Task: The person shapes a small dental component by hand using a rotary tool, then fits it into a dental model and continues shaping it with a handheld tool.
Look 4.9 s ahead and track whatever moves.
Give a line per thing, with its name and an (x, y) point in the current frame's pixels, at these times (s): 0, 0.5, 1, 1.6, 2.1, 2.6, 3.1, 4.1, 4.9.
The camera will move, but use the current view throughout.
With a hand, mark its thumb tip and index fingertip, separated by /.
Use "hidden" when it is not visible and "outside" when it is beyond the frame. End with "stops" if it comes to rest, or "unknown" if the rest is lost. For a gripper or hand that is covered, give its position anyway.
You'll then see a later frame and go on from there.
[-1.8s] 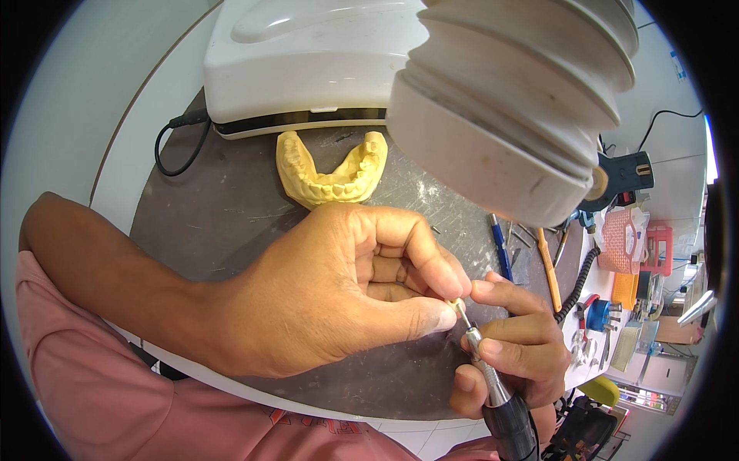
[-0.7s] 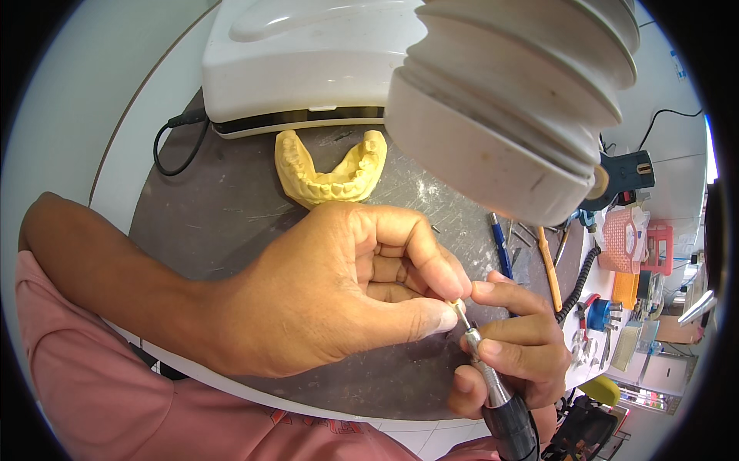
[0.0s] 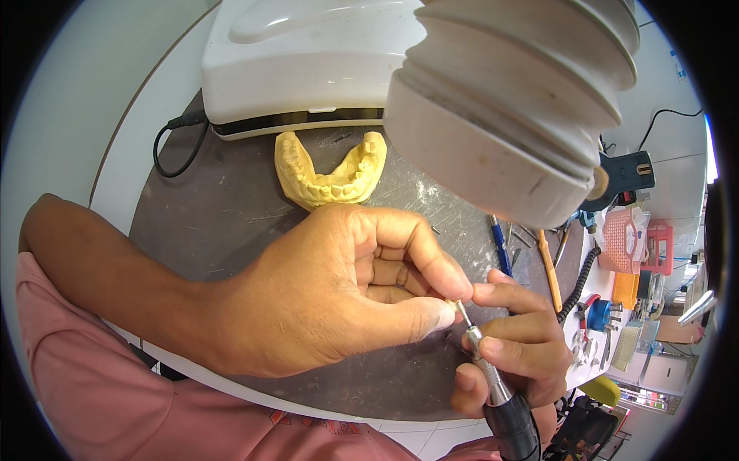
small ivory dental crown: (453, 307) (459, 301) (458, 302) (458, 302) (459, 302) (460, 303) (456, 298) (460, 299) (461, 294)
black and silver rotary handpiece: (506, 410) (513, 412) (509, 411) (508, 410) (507, 410) (508, 412) (508, 411) (509, 411) (524, 415)
left hand: (443, 323)/(455, 295) (457, 308)/(463, 291) (456, 306)/(463, 291) (453, 310)/(460, 289) (453, 314)/(459, 290) (451, 316)/(461, 290) (453, 313)/(465, 286) (457, 306)/(464, 289) (460, 300)/(470, 286)

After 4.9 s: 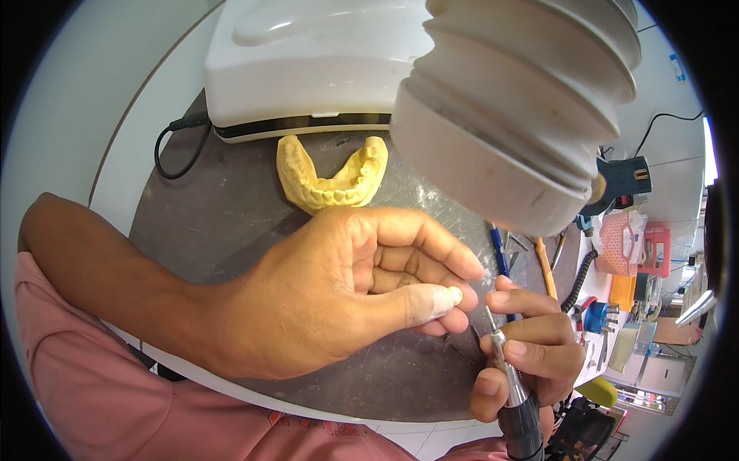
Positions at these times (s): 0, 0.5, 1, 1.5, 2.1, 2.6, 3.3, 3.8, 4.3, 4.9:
left hand: (454, 301)/(463, 287) (448, 294)/(454, 290) (450, 302)/(460, 287) (446, 313)/(453, 294) (443, 323)/(457, 294) (444, 321)/(460, 301) (443, 321)/(461, 306) (443, 320)/(458, 296) (450, 307)/(459, 295) (449, 307)/(459, 295)
right hand: (463, 366)/(506, 344) (474, 361)/(522, 337) (453, 377)/(495, 359) (457, 369)/(504, 353) (460, 359)/(502, 342) (453, 360)/(491, 342) (449, 363)/(488, 344) (451, 366)/(495, 345) (447, 359)/(493, 341) (449, 359)/(491, 342)

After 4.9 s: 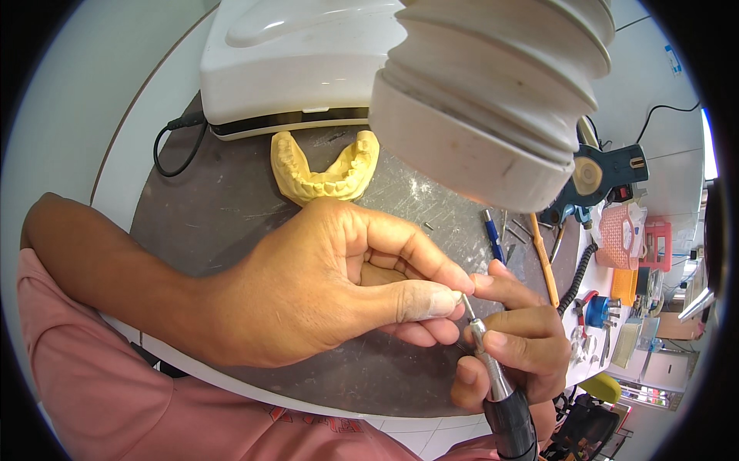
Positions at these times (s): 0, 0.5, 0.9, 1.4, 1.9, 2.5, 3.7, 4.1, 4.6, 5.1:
small ivory dental crown: (457, 296) (454, 291) (452, 291) (452, 292) (451, 294) (450, 295) hidden hidden hidden (433, 230)
black and silver rotary handpiece: (505, 403) (508, 400) (503, 399) (500, 395) (499, 397) hidden (586, 380) (520, 392) (515, 367) (481, 334)
yellow dental arch model: (324, 186) (324, 186) (324, 186) (324, 186) (324, 186) (324, 186) (343, 165) (343, 179) (455, 164) (387, 137)
left hand: (447, 298)/(457, 287) (445, 286)/(461, 283) stops
right hand: (448, 353)/(490, 335) (452, 351)/(497, 330) (446, 345)/(490, 326) (440, 345)/(483, 323) (441, 345)/(483, 322) unknown

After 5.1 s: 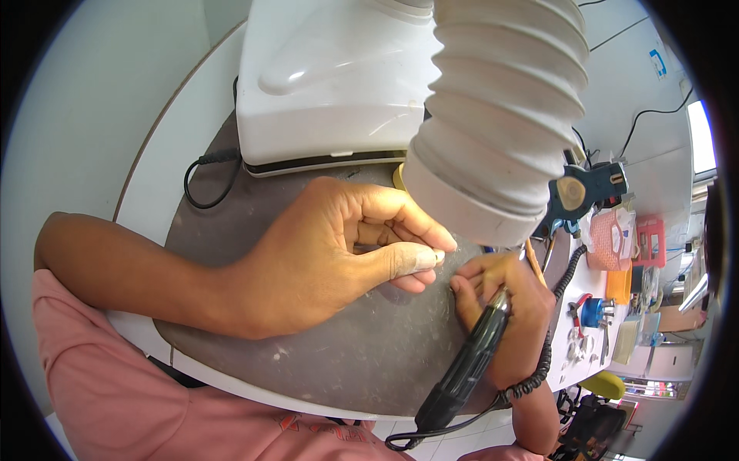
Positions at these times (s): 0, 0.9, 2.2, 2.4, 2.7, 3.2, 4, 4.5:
black and silver rotary handpiece: (483, 340) (501, 352) stops
left hand: (429, 263)/(439, 239) (437, 256)/(440, 207) (432, 238)/(429, 242) unknown
right hand: (459, 291)/(484, 289) (425, 321)/(463, 279) (425, 300)/(443, 267) (425, 298)/(444, 268) (426, 296)/(443, 266) (428, 293)/(443, 267) (430, 289)/(443, 269) (435, 286)/(446, 270)

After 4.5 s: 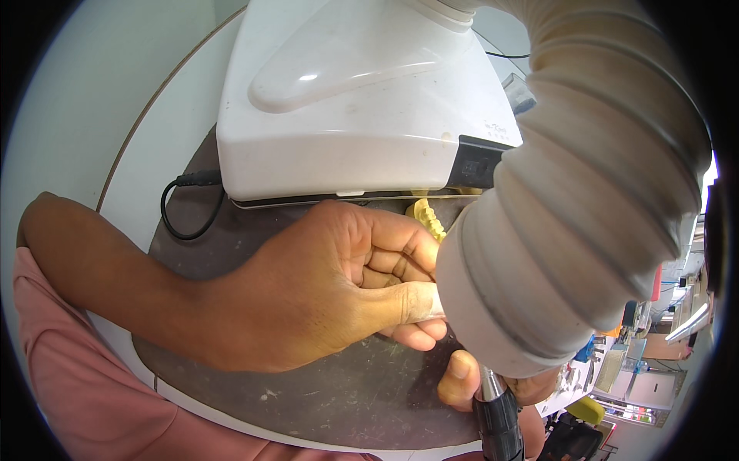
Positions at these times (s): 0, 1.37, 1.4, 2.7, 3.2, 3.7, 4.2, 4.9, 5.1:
left hand: (444, 304)/(443, 304) (457, 307)/(455, 307) (456, 308)/(454, 307) (449, 302)/(455, 297) (450, 306)/(456, 304) (449, 308)/(458, 308) (443, 296)/(457, 299) (449, 304)/(454, 304) (453, 303)/(463, 303)
right hand: (436, 330)/(451, 315) (443, 330)/(454, 323) (443, 331)/(453, 325) (446, 317)/(450, 310) (448, 310)/(453, 308) (456, 314)/(462, 314) (458, 333)/(462, 322) (444, 324)/(453, 310) (443, 324)/(455, 309)

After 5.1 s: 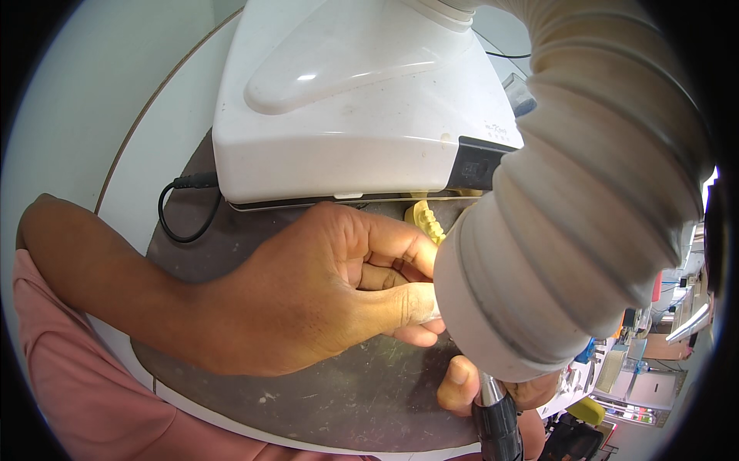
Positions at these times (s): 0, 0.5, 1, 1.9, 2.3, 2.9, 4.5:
left hand: (454, 309)/(464, 308) (448, 307)/(460, 306) (456, 311)/(462, 312) (447, 300)/(457, 311) (467, 295)/(484, 305) (442, 298)/(461, 305) (472, 313)/(472, 302)
right hand: (444, 327)/(455, 313) (441, 332)/(459, 314) (440, 336)/(462, 315) (435, 342)/(468, 317) (436, 352)/(474, 324) (428, 365)/(482, 340) (439, 372)/(492, 347)

